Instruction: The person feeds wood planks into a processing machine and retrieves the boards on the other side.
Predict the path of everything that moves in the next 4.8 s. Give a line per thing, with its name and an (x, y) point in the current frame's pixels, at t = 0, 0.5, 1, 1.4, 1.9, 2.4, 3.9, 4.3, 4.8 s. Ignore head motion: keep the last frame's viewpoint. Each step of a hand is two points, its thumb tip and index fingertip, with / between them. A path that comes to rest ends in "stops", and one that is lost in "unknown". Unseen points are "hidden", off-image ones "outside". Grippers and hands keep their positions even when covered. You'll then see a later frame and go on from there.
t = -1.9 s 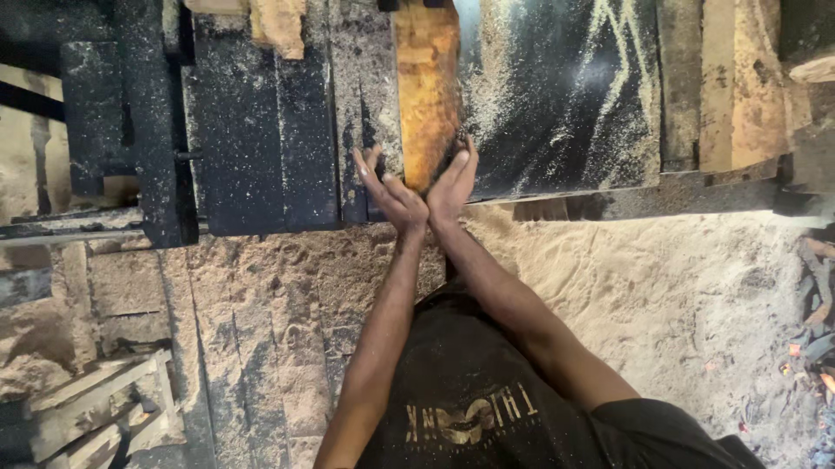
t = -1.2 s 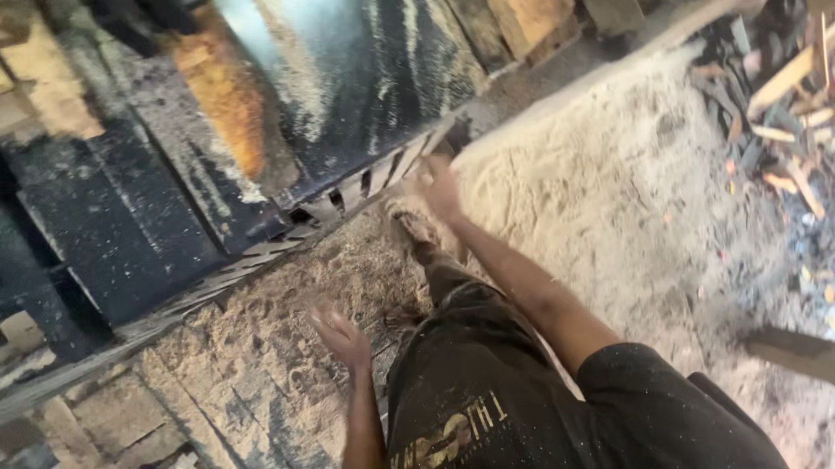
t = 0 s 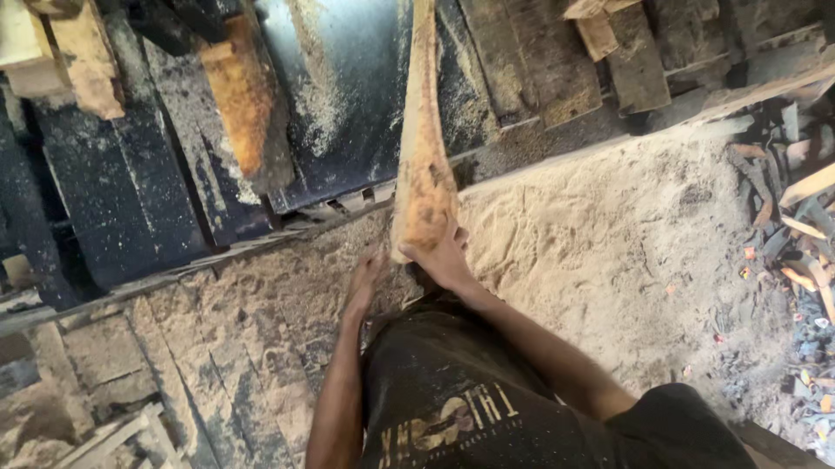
long tapered plank with a flared end: (424, 163) (398, 189) (385, 270) (376, 296) (369, 300) (343, 294) (315, 331) (319, 329) (304, 285)
left hand: (378, 253)/(376, 243) (395, 251)/(380, 243) (385, 336)/(374, 321) (383, 335)/(365, 322) (393, 343)/(386, 332) (378, 333)/(369, 329) (361, 367)/(363, 359) (361, 363)/(362, 354) (335, 311)/(343, 304)
right hand: (403, 246)/(452, 206) (411, 224)/(414, 213) (401, 310)/(412, 282) (399, 329)/(416, 293) (401, 327)/(419, 300) (378, 315)/(401, 281) (368, 345)/(398, 310) (364, 342)/(390, 304) (343, 292)/(365, 253)

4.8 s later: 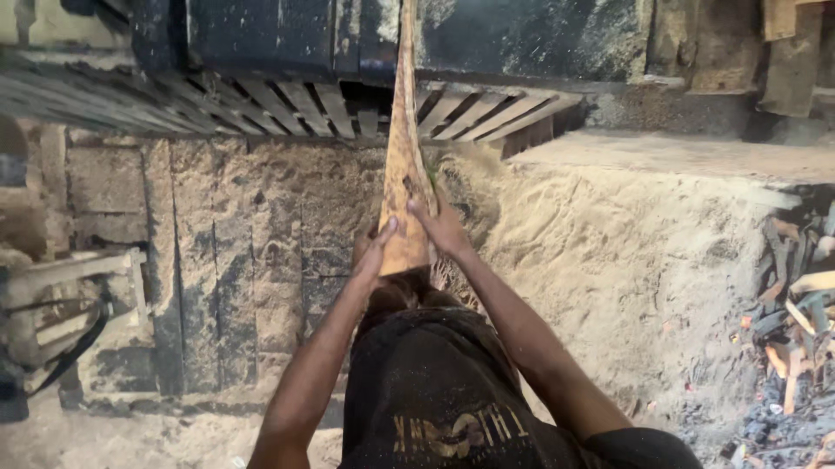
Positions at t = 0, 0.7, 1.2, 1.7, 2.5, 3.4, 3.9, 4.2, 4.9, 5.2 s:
long tapered plank with a flared end: (404, 176) (423, 176) (439, 165) (467, 146) (457, 84) (424, 165) (385, 161) (431, 199) (422, 115) (430, 91)
left hand: (394, 222)/(394, 219) (413, 226)/(416, 219) (443, 226)/(432, 214) (481, 202)/(452, 182) (439, 140)/(440, 140) (396, 229)/(404, 220) (354, 222)/(360, 220) (416, 269)/(404, 252) (400, 171)/(374, 168) (400, 140)/(370, 153)
right hand: (412, 205)/(437, 176) (432, 204)/(455, 186) (456, 211)/(469, 191) (491, 177)/(510, 156) (479, 129)/(488, 119) (445, 224)/(464, 196) (406, 215)/(424, 174) (449, 249)/(461, 226) (457, 139)/(461, 134) (477, 106)/(478, 98)

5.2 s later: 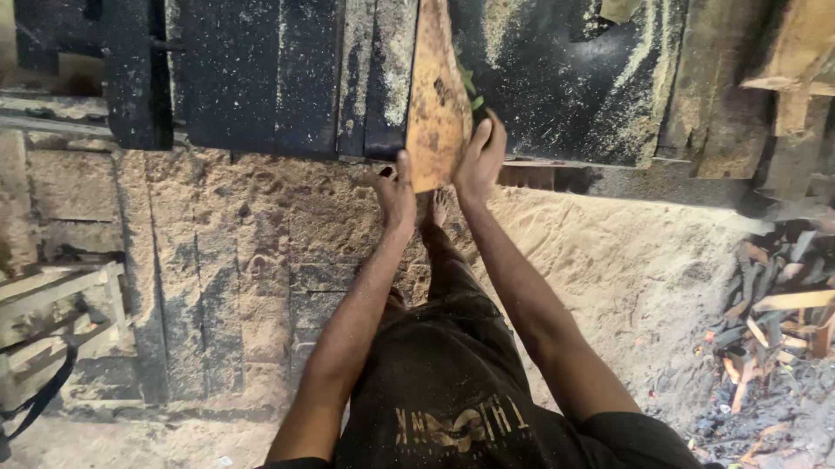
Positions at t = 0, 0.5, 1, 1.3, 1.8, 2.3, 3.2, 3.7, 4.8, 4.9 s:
orange wood slab with bark and a pointed end: (618, 10) (618, 10) (618, 10) (618, 10) (618, 10) (618, 10) outside (550, 85) (428, 124) (427, 122)
long tapered plank with a flared end: (438, 104) (484, 75) outside outside outside (582, 3) outside stops
left hand: (408, 154)/(376, 163) (415, 162)/(411, 151) (420, 139)/(420, 124) (422, 112)/(420, 99) (418, 201)/(417, 184) (367, 299)/(363, 298) (405, 314)/(387, 301) (502, 210)/(483, 180) (394, 232)/(411, 225) (397, 227)/(412, 222)
right hand: (488, 123)/(487, 113) (510, 95)/(504, 86) (526, 73)/(521, 66) (528, 50)/(524, 46) (528, 20)/(525, 18) (552, 13)/(547, 17) outside (520, 209)/(514, 189) (425, 186)/(455, 171) (427, 183)/(455, 164)

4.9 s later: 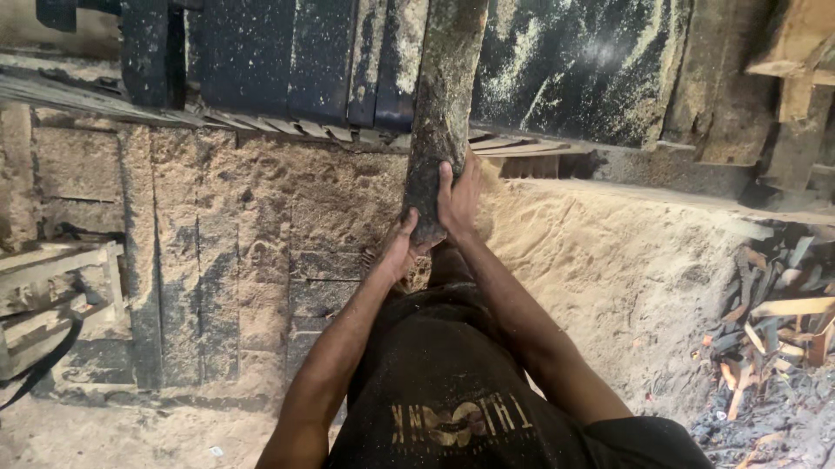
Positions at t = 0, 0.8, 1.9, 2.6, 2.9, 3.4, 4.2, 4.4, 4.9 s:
orange wood slab with bark and a pointed end: (445, 104) (453, 71) (480, 24) (477, 24) (485, 4) (458, 9) (458, 9) (458, 9) outside
left hand: (412, 208)/(425, 205) (436, 172)/(443, 173) (457, 133)/(453, 141) (456, 117)/(455, 103) (451, 116)/(458, 100) (412, 216)/(405, 206) (323, 290)/(322, 294) (334, 269)/(332, 269) (336, 299)/(332, 302)
right hand: (446, 163)/(471, 148) (477, 131)/(476, 119) (529, 72)/(525, 58) (527, 59)/(523, 46) (534, 53)/(527, 47) (483, 111)/(496, 88) (481, 221)/(486, 222) (492, 120)/(497, 118) (477, 38)/(480, 39)

